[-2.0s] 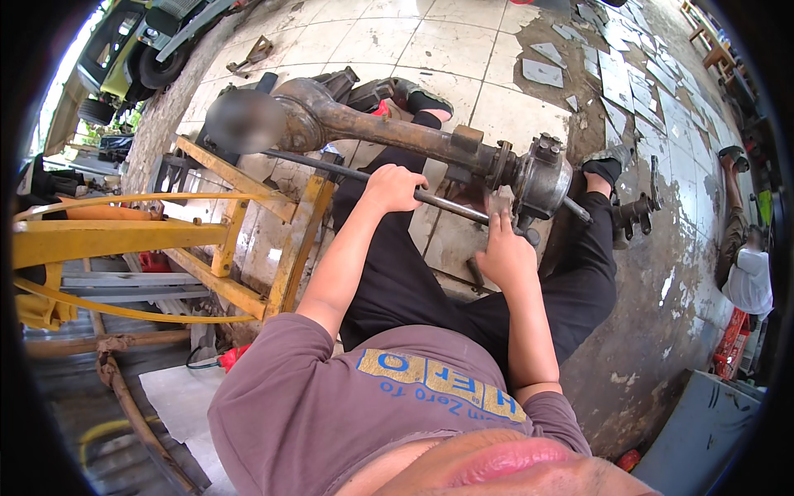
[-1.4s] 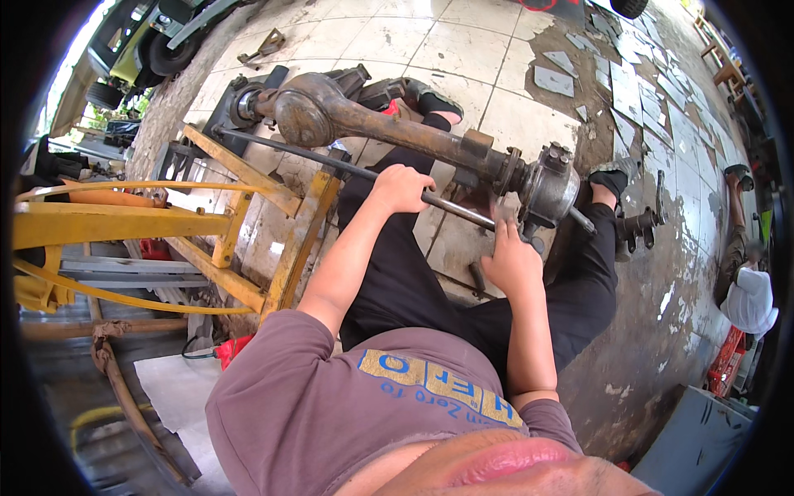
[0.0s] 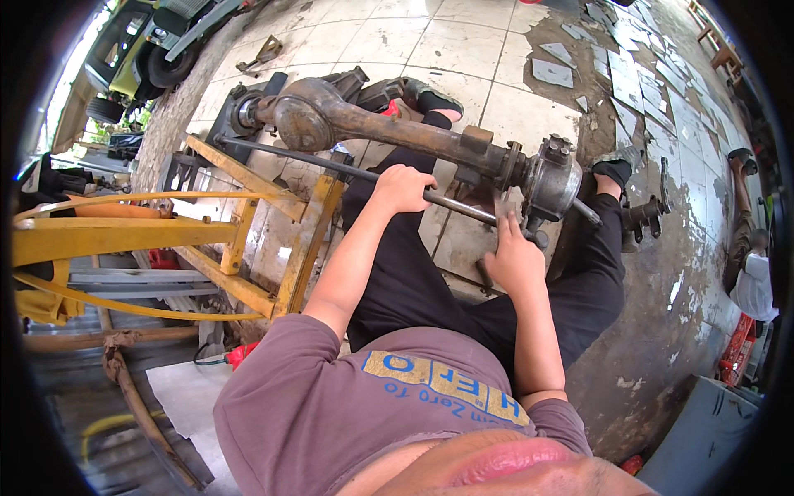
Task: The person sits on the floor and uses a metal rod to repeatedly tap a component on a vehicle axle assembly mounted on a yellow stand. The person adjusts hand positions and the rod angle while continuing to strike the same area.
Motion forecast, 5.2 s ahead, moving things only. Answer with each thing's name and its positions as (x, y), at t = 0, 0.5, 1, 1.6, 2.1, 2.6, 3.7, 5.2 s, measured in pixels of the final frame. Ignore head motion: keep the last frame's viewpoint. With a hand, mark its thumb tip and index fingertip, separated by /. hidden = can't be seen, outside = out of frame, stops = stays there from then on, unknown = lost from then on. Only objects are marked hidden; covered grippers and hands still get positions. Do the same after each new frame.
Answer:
small piece of sandpaper: (509, 205) (507, 204) (507, 208) (504, 211) (506, 206) (506, 205) (476, 214) (495, 204)
right hand: (496, 259)/(507, 219) (497, 255)/(507, 217) (498, 261)/(507, 222) (500, 258)/(505, 219) (499, 257)/(506, 219) (498, 257)/(504, 218) (487, 256)/(475, 221) (479, 229)/(488, 202)

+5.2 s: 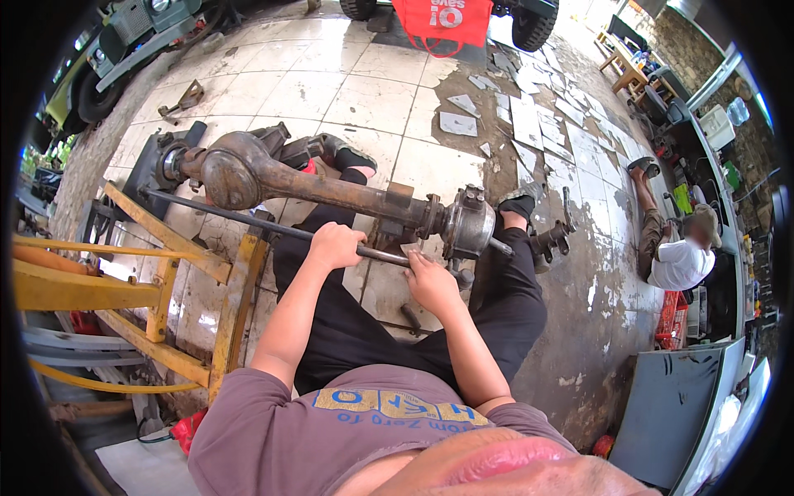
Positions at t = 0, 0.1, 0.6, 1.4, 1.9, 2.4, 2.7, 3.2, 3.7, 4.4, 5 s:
right hand: (407, 276)/(412, 250) (408, 274)/(411, 244) (398, 277)/(408, 240) (398, 285)/(403, 256) (396, 284)/(406, 248) (410, 274)/(412, 255) (409, 279)/(414, 257) (413, 275)/(421, 256) (414, 278)/(419, 261) (417, 277)/(419, 263) (416, 278)/(420, 268)

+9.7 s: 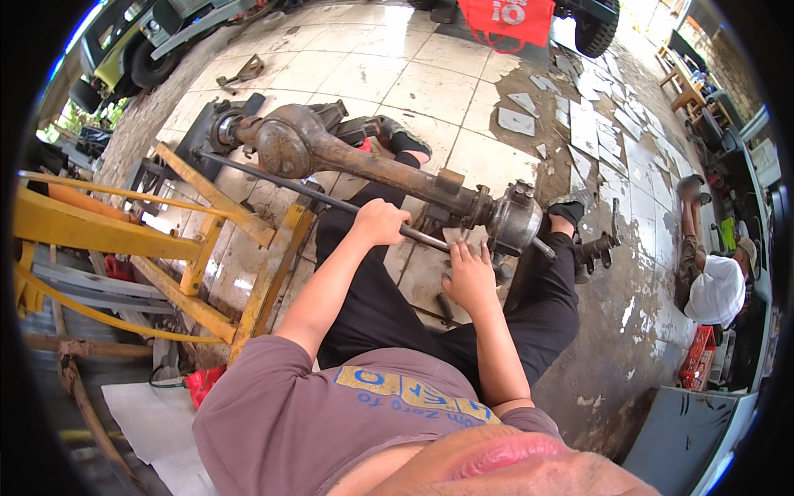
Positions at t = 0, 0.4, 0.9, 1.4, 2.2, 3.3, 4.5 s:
small piece of sandpaper: (464, 238) (465, 240) (468, 236) (469, 236) (467, 235) (464, 257) (466, 241)
right hand: (449, 274)/(456, 240) (446, 279)/(457, 242) (444, 275)/(461, 241) (451, 278)/(462, 242) (447, 283)/(460, 242) (471, 295)/(461, 262) (457, 276)/(465, 242)

